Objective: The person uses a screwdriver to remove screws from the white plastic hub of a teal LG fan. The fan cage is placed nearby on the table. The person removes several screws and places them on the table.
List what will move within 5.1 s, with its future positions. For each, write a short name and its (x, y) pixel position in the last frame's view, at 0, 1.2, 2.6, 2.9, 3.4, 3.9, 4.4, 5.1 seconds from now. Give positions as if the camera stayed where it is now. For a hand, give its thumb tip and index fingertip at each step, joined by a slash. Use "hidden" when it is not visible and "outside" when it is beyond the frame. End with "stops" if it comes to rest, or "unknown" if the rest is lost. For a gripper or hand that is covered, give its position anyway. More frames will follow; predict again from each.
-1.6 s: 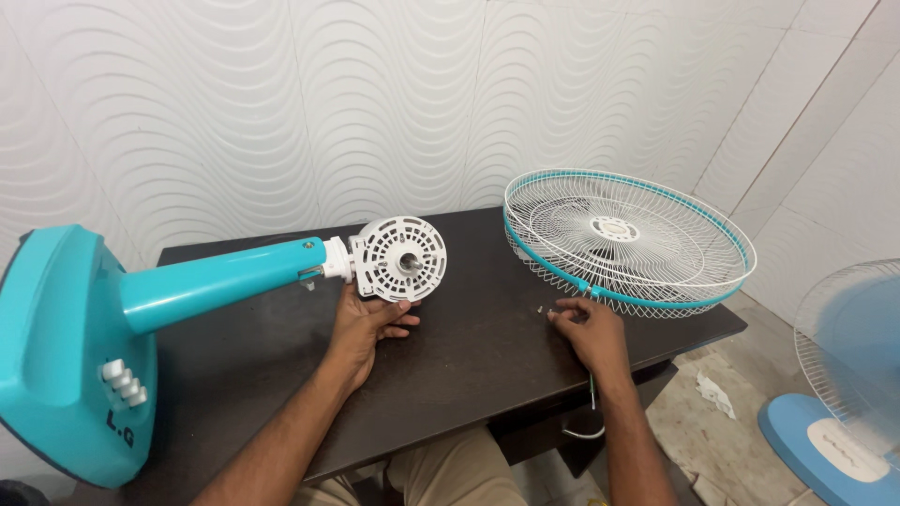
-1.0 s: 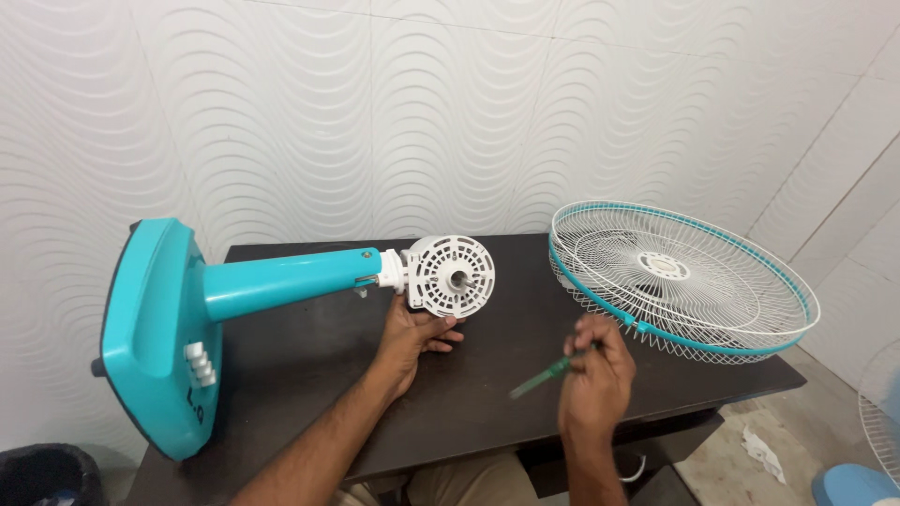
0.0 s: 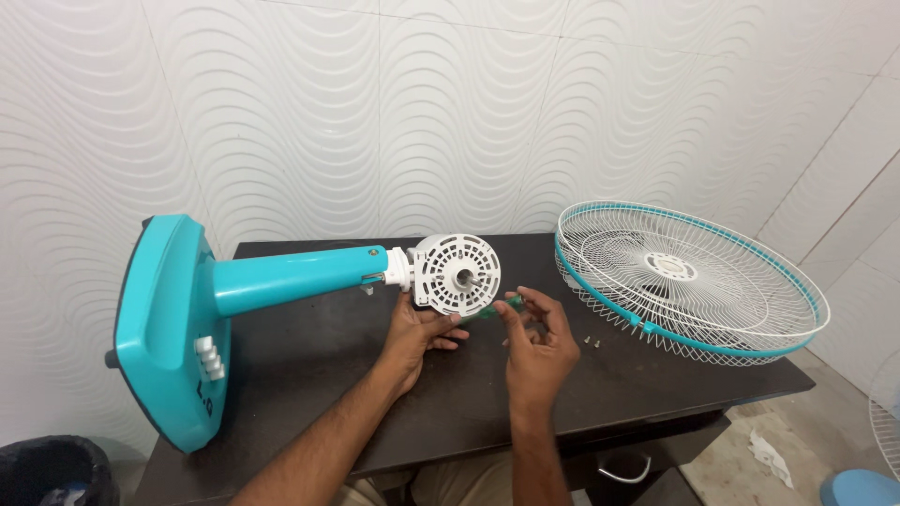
green-handled screwdriver: (492, 309) (468, 291) (464, 288) (462, 287) (463, 291) (449, 274) (451, 277) (457, 281)
right hand: (500, 304)/(522, 287) (479, 306)/(489, 288) (470, 302)/(483, 287) (464, 300)/(475, 284) (479, 309)/(482, 290) (456, 282)/(457, 264) (468, 294)/(454, 262) (478, 282)/(490, 273)

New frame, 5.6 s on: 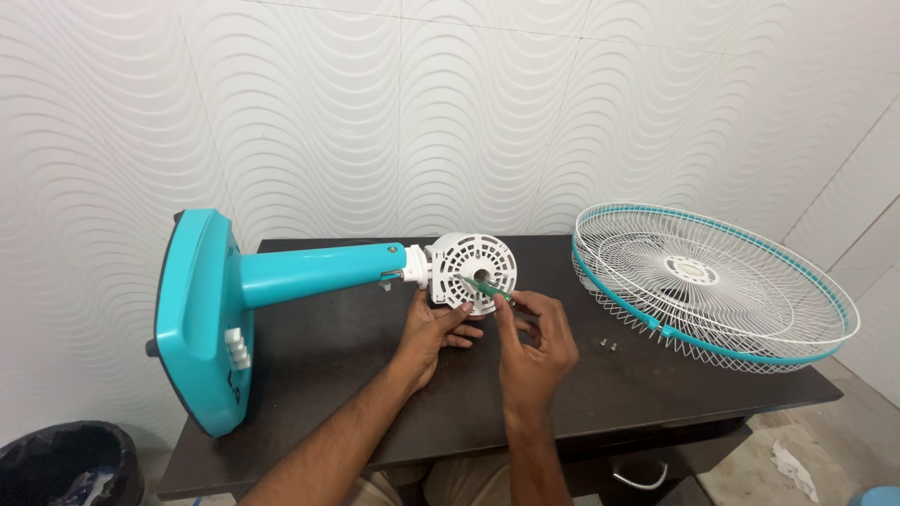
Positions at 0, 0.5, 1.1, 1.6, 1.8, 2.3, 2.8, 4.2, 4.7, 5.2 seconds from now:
right hand: (498, 299)/(512, 293) (492, 300)/(508, 300) (498, 308)/(495, 282) (477, 297)/(489, 279) (472, 293)/(481, 275) (495, 287)/(486, 258) (491, 289)/(496, 270) (499, 292)/(506, 274) (514, 284)/(514, 260) (496, 293)/(506, 269)

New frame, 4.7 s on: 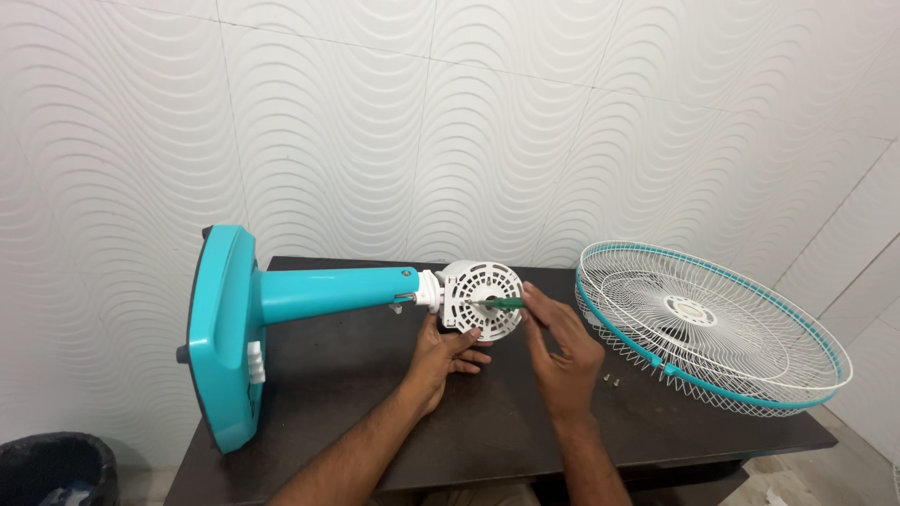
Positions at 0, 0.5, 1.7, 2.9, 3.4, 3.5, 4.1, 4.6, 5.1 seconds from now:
right hand: (523, 312)/(525, 289) (506, 320)/(517, 297) (521, 317)/(511, 288) (521, 309)/(518, 284) (505, 322)/(493, 303) (506, 317)/(497, 297) (509, 314)/(524, 307) (511, 313)/(507, 282) (497, 313)/(505, 292)

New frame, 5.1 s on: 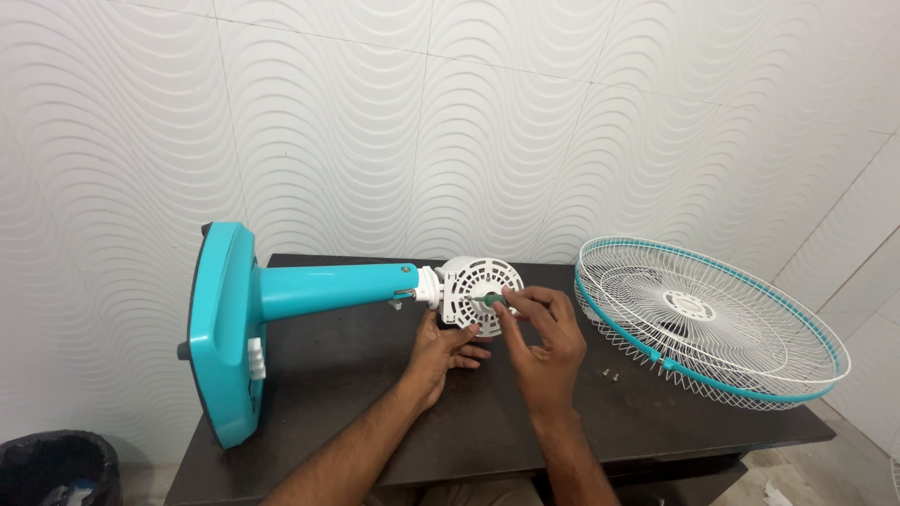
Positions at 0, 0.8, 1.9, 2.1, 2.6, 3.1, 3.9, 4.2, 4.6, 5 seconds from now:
green-handled screwdriver: (491, 299) (549, 354) hidden hidden hidden hidden hidden hidden hidden hidden
left hand: (477, 324)/(460, 300) (477, 325)/(460, 302) (467, 310)/(454, 300) (444, 308)/(408, 293) (462, 302)/(461, 286) (460, 297)/(458, 290) (458, 298)/(457, 288) (456, 297)/(456, 278) (452, 303)/(464, 284) (443, 305)/(460, 292)
right hand: (498, 309)/(506, 288) (594, 335)/(593, 320) (468, 342)/(509, 261) (465, 334)/(501, 265) stops

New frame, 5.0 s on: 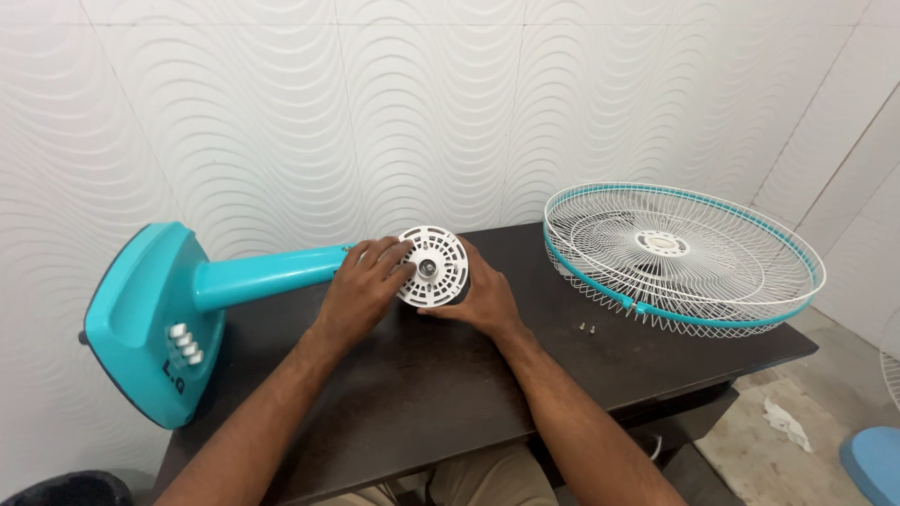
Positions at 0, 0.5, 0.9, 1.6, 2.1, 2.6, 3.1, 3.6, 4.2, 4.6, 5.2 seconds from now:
left hand: (396, 282)/(411, 265) (400, 275)/(403, 258) (400, 273)/(398, 256) (396, 277)/(405, 261) (410, 267)/(396, 254) (406, 267)/(394, 256) (485, 311)/(476, 309) (569, 290)/(575, 284) (572, 313)/(573, 313) stops
right hand: (421, 312)/(453, 235) (420, 312)/(449, 236) (419, 314)/(450, 236) (419, 314)/(450, 237) (419, 314)/(451, 236) (419, 314)/(450, 236) (432, 286)/(447, 233) (419, 316)/(449, 238) stops

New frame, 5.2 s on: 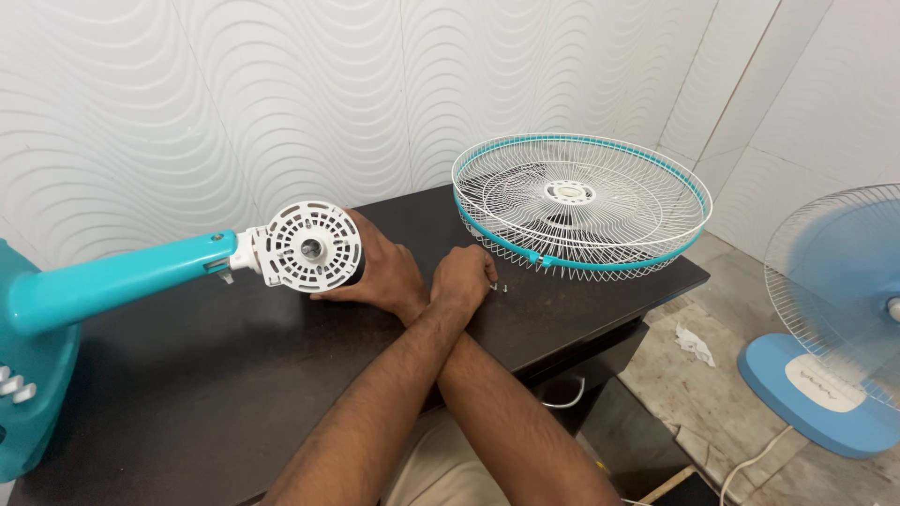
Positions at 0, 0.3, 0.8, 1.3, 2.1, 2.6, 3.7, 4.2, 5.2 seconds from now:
green-handled screwdriver: hidden hidden hidden hidden hidden hidden (386, 201) (346, 221) (332, 230)
left hand: (480, 278)/(489, 280) (481, 282)/(489, 282) (478, 286)/(479, 284) (480, 280)/(478, 280) (332, 298)/(331, 291) (319, 266)/(317, 267) (304, 262)/(320, 258) (307, 263)/(319, 259) (305, 263)/(313, 259)
right hand: (316, 299)/(344, 208) (316, 298)/(344, 208) (316, 298)/(344, 209) (317, 299)/(344, 209) (315, 293)/(343, 205) (310, 296)/(337, 206) (369, 202)/(372, 189) (348, 213)/(359, 209) (322, 228)/(339, 226)

